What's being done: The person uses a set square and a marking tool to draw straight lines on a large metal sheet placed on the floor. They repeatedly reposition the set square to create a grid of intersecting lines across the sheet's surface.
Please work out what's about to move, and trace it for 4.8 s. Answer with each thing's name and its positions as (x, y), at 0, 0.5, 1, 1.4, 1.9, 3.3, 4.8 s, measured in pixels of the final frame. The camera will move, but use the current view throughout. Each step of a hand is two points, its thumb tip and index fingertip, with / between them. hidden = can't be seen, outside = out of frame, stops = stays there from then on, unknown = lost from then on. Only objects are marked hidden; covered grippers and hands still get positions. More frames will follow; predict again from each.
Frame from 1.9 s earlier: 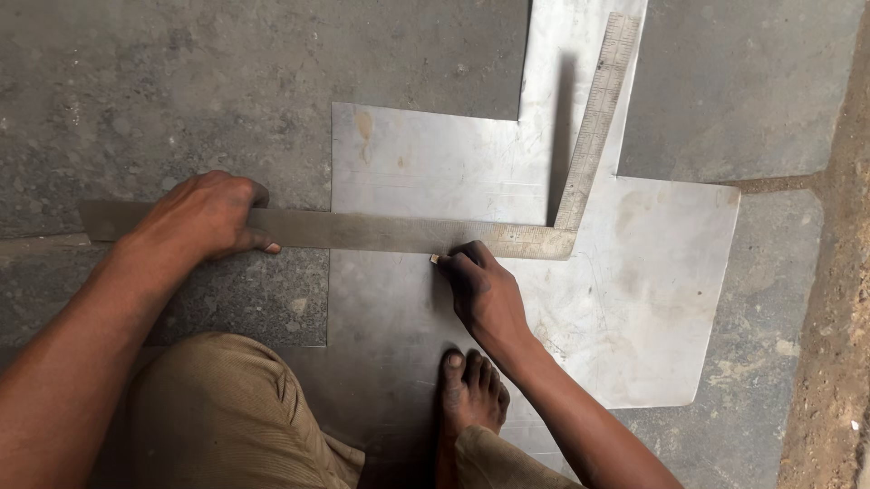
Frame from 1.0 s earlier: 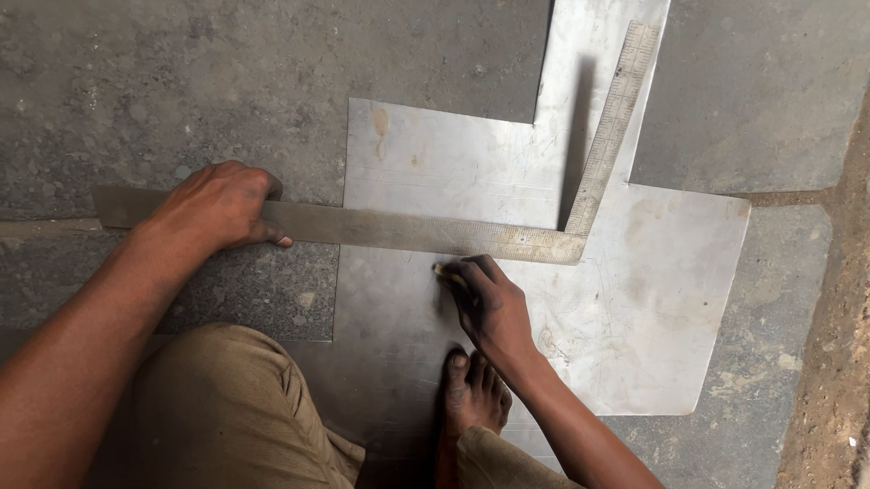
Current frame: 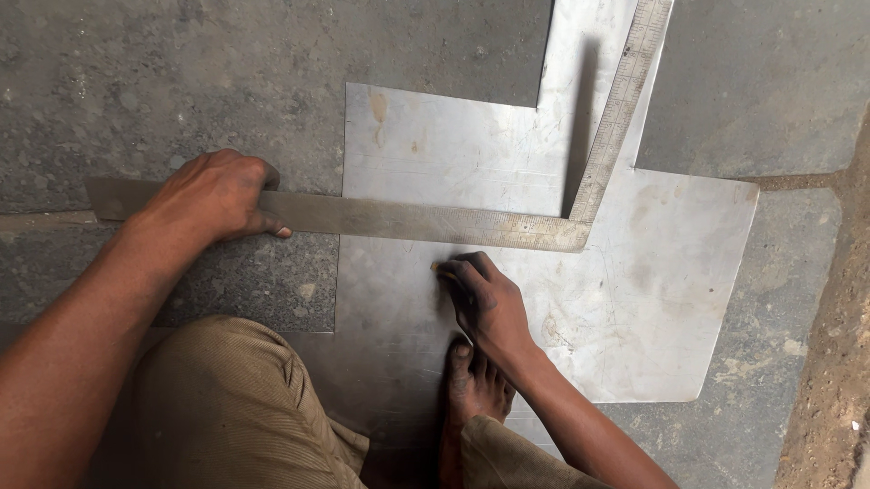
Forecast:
steel L-shaped set square: (416, 223) (419, 226) (419, 221) (420, 222) (416, 215) (226, 212) (395, 169)
small yellow marking tool: (443, 270) (435, 254) (431, 247) (431, 244) (431, 240) hidden (639, 309)
left hand: (284, 241)/(269, 197) (287, 245)/(274, 200) (284, 240)/(270, 193) (285, 240)/(269, 192) (283, 234)/(267, 191) (277, 401)/(259, 425) (260, 238)/(187, 181)
right hand: (455, 287)/(444, 265) (443, 267)/(434, 248) (441, 255)/(435, 247) (448, 292)/(439, 289) (443, 255)/(433, 240) (523, 285)/(533, 260) (638, 311)/(642, 291)

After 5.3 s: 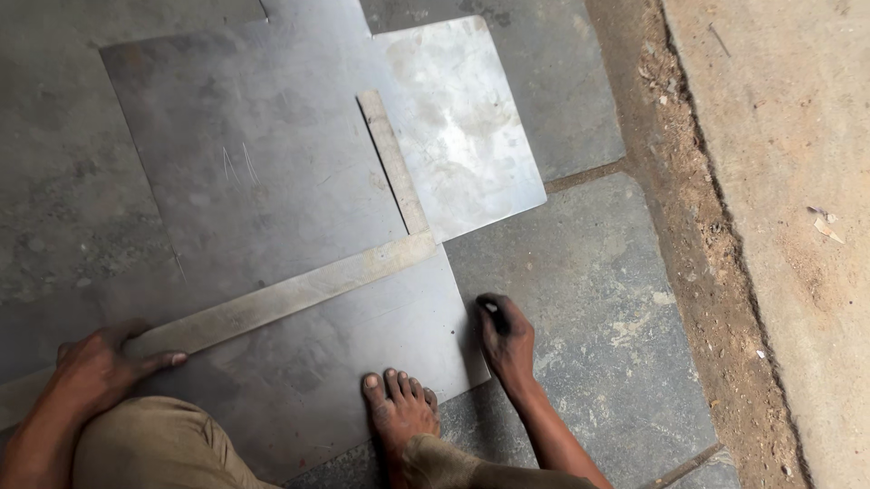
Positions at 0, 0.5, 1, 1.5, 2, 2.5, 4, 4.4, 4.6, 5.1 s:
steel L-shaped set square: (302, 291) (309, 296) (314, 296) (302, 316) (305, 320) (309, 321) (307, 326) (310, 330) (314, 327) (319, 329)
small yellow marking tool: (488, 307) (484, 300) (472, 301) (474, 299) (432, 295) (419, 295) hidden (422, 346) (423, 344) (431, 336)
left hand: (184, 361)/(136, 339) (187, 361)/(144, 338) (190, 367)/(147, 347) (169, 395)/(138, 382) (172, 402)/(138, 384) (173, 405)/(142, 382) (179, 408)/(141, 387) (181, 407)/(142, 388) (182, 410)/(149, 388) (187, 413)/(164, 387)
right hand: (484, 312)/(484, 298) (482, 306)/(486, 293) (473, 307)/(473, 293) (473, 304)/(473, 290) (432, 298)/(425, 287) (421, 300)/(411, 291) (433, 365)/(431, 370) (428, 351)/(418, 334) (433, 351)/(421, 337) (442, 348)/(429, 328)

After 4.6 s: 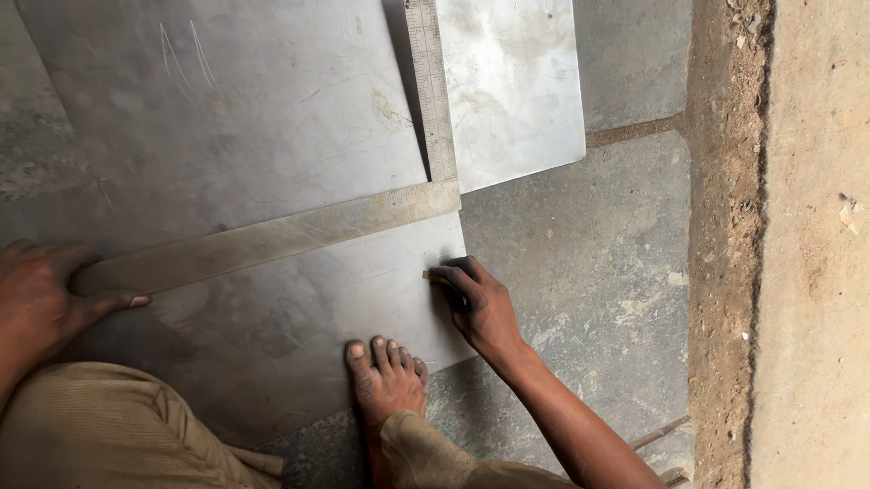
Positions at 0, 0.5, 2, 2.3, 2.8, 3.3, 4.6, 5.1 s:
steel L-shaped set square: (302, 231) (305, 232) (312, 232) (310, 232) (311, 230) (309, 234) (274, 245) (287, 250)
small yellow marking tool: (434, 277) (444, 270) (444, 230) (440, 226) (439, 222) (459, 259) (438, 271) (403, 269)
left hand: (142, 305)/(99, 275) (149, 305)/(119, 272) (150, 303)/(121, 280) (148, 302)/(117, 282) (152, 299)/(122, 281) (158, 303)/(114, 267) (127, 315)/(86, 286) (120, 331)/(75, 302)
right hand: (444, 287)/(433, 270) (454, 285)/(443, 261) (451, 240)/(441, 222) (452, 238)/(439, 221) (448, 232)/(437, 222) (452, 269)/(443, 267) (439, 281)/(432, 259) (409, 274)/(398, 257)

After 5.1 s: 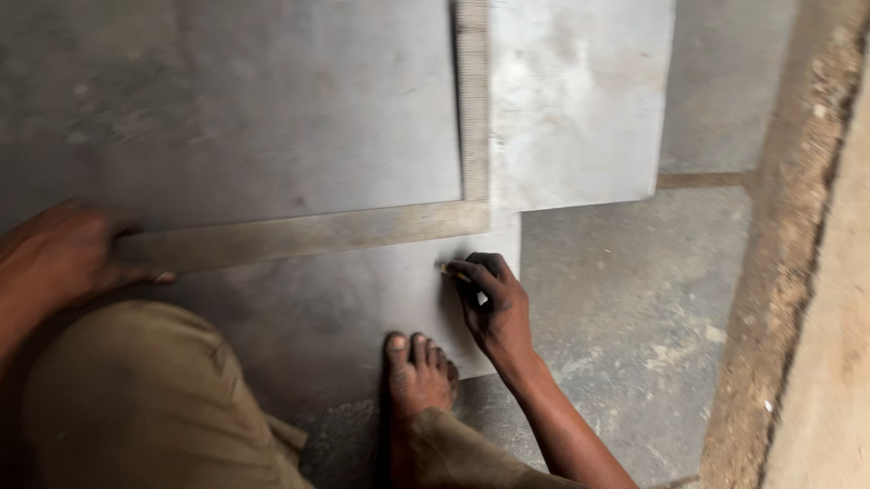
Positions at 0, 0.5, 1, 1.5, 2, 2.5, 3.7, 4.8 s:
steel L-shaped set square: (333, 231) (328, 236) (317, 236) (310, 236) (316, 235) (349, 228) (313, 246) (329, 248)
small yellow marking tool: (454, 273) (366, 261) (359, 258) (371, 277) (340, 261) hidden (439, 271) (434, 269)
left hand: (166, 282)/(127, 245) (184, 284)/(158, 225) (181, 284)/(152, 238) (176, 284)/(150, 235) (180, 284)/(155, 238) (187, 275)/(155, 234) (133, 298)/(98, 260) (152, 301)/(110, 257)
right hand: (459, 279)/(452, 260) (372, 271)/(364, 256) (377, 264)/(367, 258) (372, 282)/(367, 269) (345, 269)/(336, 257) (383, 320)/(375, 320) (447, 282)/(439, 264) (440, 277)/(430, 264)

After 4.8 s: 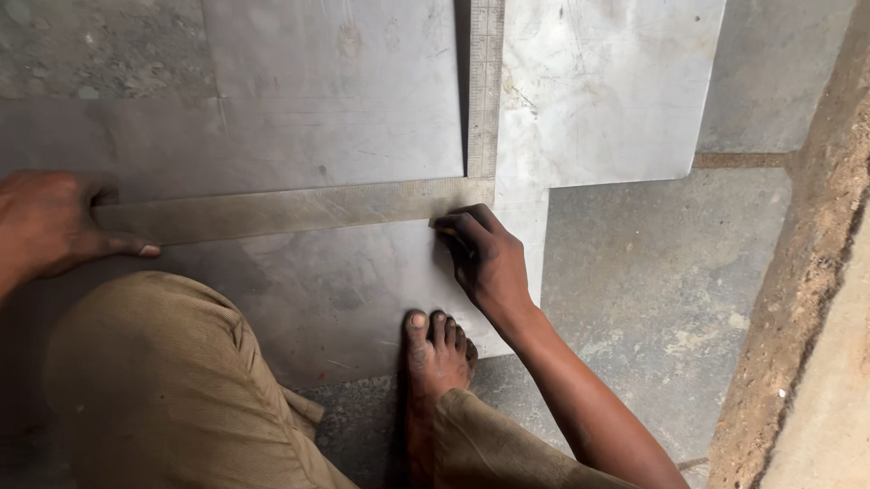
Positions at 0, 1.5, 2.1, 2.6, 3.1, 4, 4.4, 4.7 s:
steel L-shaped set square: (333, 206) outside outside outside outside outside outside outside
small yellow marking tool: (443, 230) (569, 375) hidden hidden hidden hidden hidden (523, 272)
left hand: (148, 255)/(103, 208) (468, 218)/(413, 211) (505, 16)/outside (501, 12)/outside (499, 4)/outside (500, 6)/outside (504, 8)/outside (509, 13)/outside
right hand: (449, 238)/(439, 224) (558, 368)/(567, 357) (446, 293)/(499, 261) (454, 288)/(493, 262) (455, 283)/(494, 260) (469, 296)/(508, 272) (464, 294)/(502, 271) (512, 279)/(520, 256)

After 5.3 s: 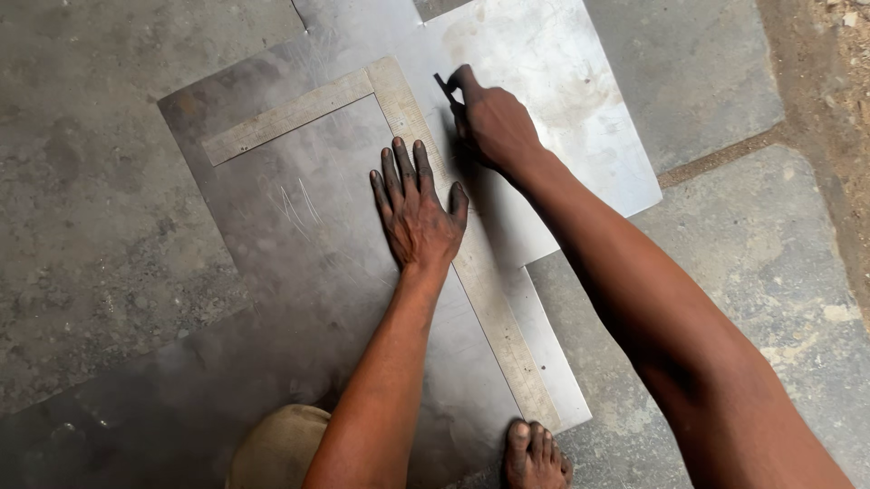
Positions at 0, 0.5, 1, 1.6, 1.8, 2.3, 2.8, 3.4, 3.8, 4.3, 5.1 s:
steel L-shaped set square: (427, 160) (428, 151) (421, 150) (423, 141) (429, 144) (422, 152) (422, 161) (421, 160) (428, 164) (425, 154) (422, 158)
small yellow marking tool: (444, 88) (465, 179) (548, 279) (578, 407) (565, 386) (535, 377) (535, 376) (536, 375) (539, 377) (544, 369) (420, 88)
left hand: (455, 184)/(415, 143) (450, 182)/(418, 140) (441, 176)/(408, 136) (455, 175)/(408, 135) (455, 179)/(405, 136) (447, 180)/(396, 138) (447, 180)/(400, 140) (449, 181)/(404, 138) (448, 181)/(403, 139) (449, 178)/(403, 137) (446, 184)/(412, 143)
right hand: (461, 105)/(460, 85) (479, 201)/(467, 171) (566, 309)/(549, 272) (606, 437)/(584, 395) (557, 408)/(571, 383) (513, 408)/(540, 369) (516, 403)/(542, 369) (517, 404)/(544, 370) (519, 406)/(546, 370) (531, 392)/(548, 358) (434, 101)/(420, 77)

